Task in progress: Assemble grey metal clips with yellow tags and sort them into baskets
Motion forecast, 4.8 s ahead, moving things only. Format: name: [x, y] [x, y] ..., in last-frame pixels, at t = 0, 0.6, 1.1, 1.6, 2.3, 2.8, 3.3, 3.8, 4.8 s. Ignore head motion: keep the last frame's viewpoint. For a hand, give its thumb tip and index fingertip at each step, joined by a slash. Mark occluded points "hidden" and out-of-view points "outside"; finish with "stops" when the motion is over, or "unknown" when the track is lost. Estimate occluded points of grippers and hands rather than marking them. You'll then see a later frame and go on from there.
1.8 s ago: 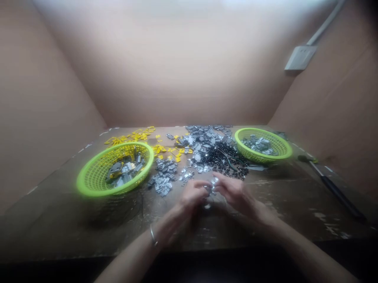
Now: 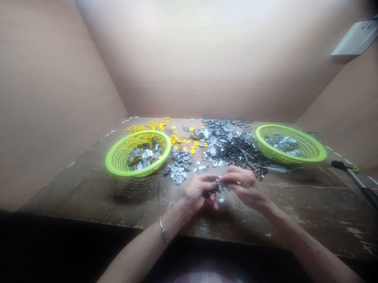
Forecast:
grey metal clip: [216, 186] [213, 184] [212, 181] [214, 181] [217, 185] [202, 180] [186, 188] [185, 172] [206, 172]
small grey metal plate: hidden hidden hidden hidden hidden hidden hidden [204, 166] [217, 168]
left hand: [217, 184]/[221, 181] [213, 175]/[218, 179] [214, 173]/[215, 177] [216, 172]/[222, 175] [215, 179]/[224, 181] [204, 183]/[205, 168] [185, 187]/[186, 174] [191, 178]/[187, 165] [212, 179]/[211, 169]
right hand: [224, 183]/[220, 186] [225, 180]/[221, 184] [223, 179]/[218, 181] [224, 176]/[221, 175] [227, 179]/[222, 175] [225, 162]/[223, 158] [194, 163]/[190, 164] [206, 159]/[205, 161] [225, 172]/[220, 171]

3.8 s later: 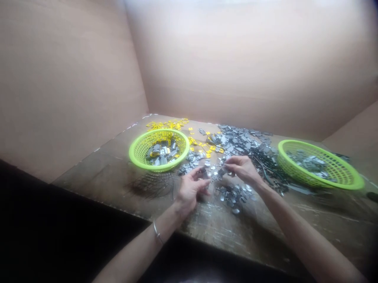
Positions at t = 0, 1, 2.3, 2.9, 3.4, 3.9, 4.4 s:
grey metal clip: [204, 175] [227, 178] [225, 179] [223, 179] [223, 178] [221, 180] [221, 184]
small grey metal plate: [223, 171] [239, 176] [227, 181] [225, 181] [224, 180] [223, 182] [223, 185]
left hand: [210, 181]/[206, 167] [233, 186]/[232, 176] [237, 192]/[232, 176] [231, 186]/[231, 178] [231, 187]/[230, 178] [228, 187]/[228, 180] [227, 192]/[226, 182]
right hand: [225, 165]/[224, 167] [247, 181]/[242, 179] [238, 193]/[229, 187] [235, 188]/[227, 184] [233, 188]/[225, 184] [231, 190]/[225, 188] [233, 193]/[225, 189]

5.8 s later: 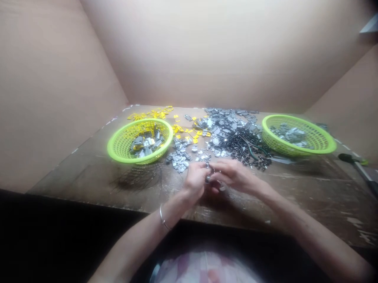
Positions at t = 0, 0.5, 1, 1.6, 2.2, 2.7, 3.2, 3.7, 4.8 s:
grey metal clip: [209, 172] [201, 177] [207, 177] [214, 173] [213, 180] [201, 175] [195, 169] [202, 166] [205, 174]
yellow plastic tag: hidden hidden hidden hidden hidden [193, 138] [195, 134] [215, 135] [214, 168]
left hand: [213, 170]/[213, 172] [206, 171]/[204, 171] [212, 174]/[211, 175] [217, 178]/[220, 180] [217, 178]/[222, 182] [206, 167]/[206, 170] [200, 161]/[198, 163] [205, 158]/[204, 160] [211, 170]/[212, 171]
right hand: [216, 175]/[215, 173] [227, 191]/[226, 193] [229, 185]/[224, 189] [225, 178]/[218, 180] [218, 178]/[220, 178] [209, 158]/[208, 158] [202, 142]/[200, 145] [218, 139]/[219, 142] [223, 172]/[220, 175]

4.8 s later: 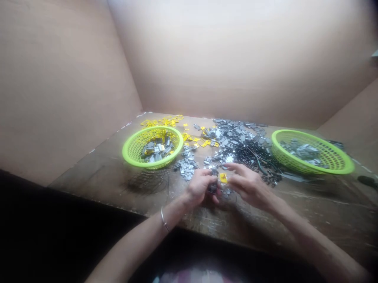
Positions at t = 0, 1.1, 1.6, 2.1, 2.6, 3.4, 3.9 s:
grey metal clip: [213, 183] [222, 175] [225, 178] [225, 177] [218, 178] [207, 180] [210, 181]
yellow plastic tag: [223, 178] [224, 174] [227, 175] [227, 175] [221, 181] [210, 175] [213, 176]
left hand: [220, 180]/[220, 181] [227, 180]/[229, 180] [228, 177]/[229, 180] [227, 175]/[229, 180] [230, 175]/[230, 180] [214, 175]/[213, 179] [216, 175]/[215, 177]
right hand: [232, 183]/[228, 186] [230, 180]/[221, 174] [231, 178]/[222, 172] [231, 177]/[222, 172] [226, 182]/[224, 187] [267, 164]/[266, 166] [262, 164]/[261, 166]

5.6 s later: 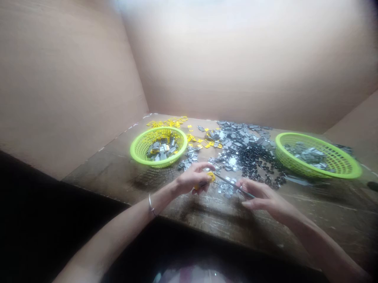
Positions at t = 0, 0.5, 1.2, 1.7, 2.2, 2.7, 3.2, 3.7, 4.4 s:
grey metal clip: hidden hidden hidden hidden [196, 167] [222, 175] [220, 180] [220, 180] [217, 178]
yellow plastic tag: [210, 177] [210, 179] [210, 182] [209, 185] [196, 165] [221, 172] [222, 180] [222, 179] [218, 177]
thin metal hand tool: [233, 186] [234, 187] [231, 189] [229, 192] [241, 172] [238, 167] [236, 164] [235, 164] [230, 168]
left hand: [211, 179]/[216, 171] [210, 180]/[215, 172] [210, 185]/[216, 179] [209, 189]/[215, 184] [199, 162]/[201, 162] [222, 169]/[220, 161] [222, 178]/[225, 180] [221, 179]/[224, 179] [220, 179]/[224, 176]
right hand: [246, 202]/[242, 191] [248, 203]/[240, 192] [241, 205]/[229, 189] [236, 206]/[231, 204] [240, 187]/[238, 188] [231, 182]/[231, 176] [231, 182]/[229, 175] [230, 182]/[230, 177] [227, 182]/[224, 176]

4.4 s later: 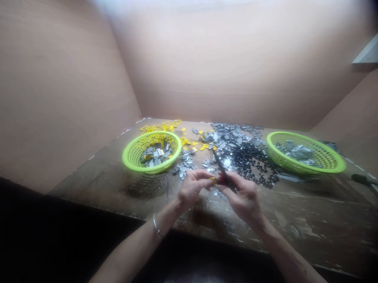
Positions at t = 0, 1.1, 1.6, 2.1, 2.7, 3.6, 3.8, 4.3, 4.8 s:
grey metal clip: [212, 181] [199, 176] [198, 179] [199, 183] hidden hidden hidden hidden hidden
yellow plastic tag: [213, 180] [200, 175] [200, 178] [200, 182] hidden hidden hidden hidden hidden
thin metal hand tool: [223, 171] [223, 184] [220, 185] [221, 191] [225, 181] hidden hidden hidden hidden
left hand: [215, 182]/[218, 178] [202, 177]/[202, 177] [204, 180]/[206, 180] [206, 185]/[204, 186] [190, 160]/[190, 158] [214, 162]/[217, 163] [211, 161]/[215, 164] [209, 162]/[209, 165] [231, 162]/[225, 161]
right hand: [222, 185]/[218, 178] [233, 202]/[220, 182] [231, 199]/[221, 188] [230, 200]/[221, 200] [231, 193]/[223, 184] [256, 166]/[264, 168] [256, 166]/[262, 168] [257, 165]/[262, 167] [257, 164]/[259, 162]

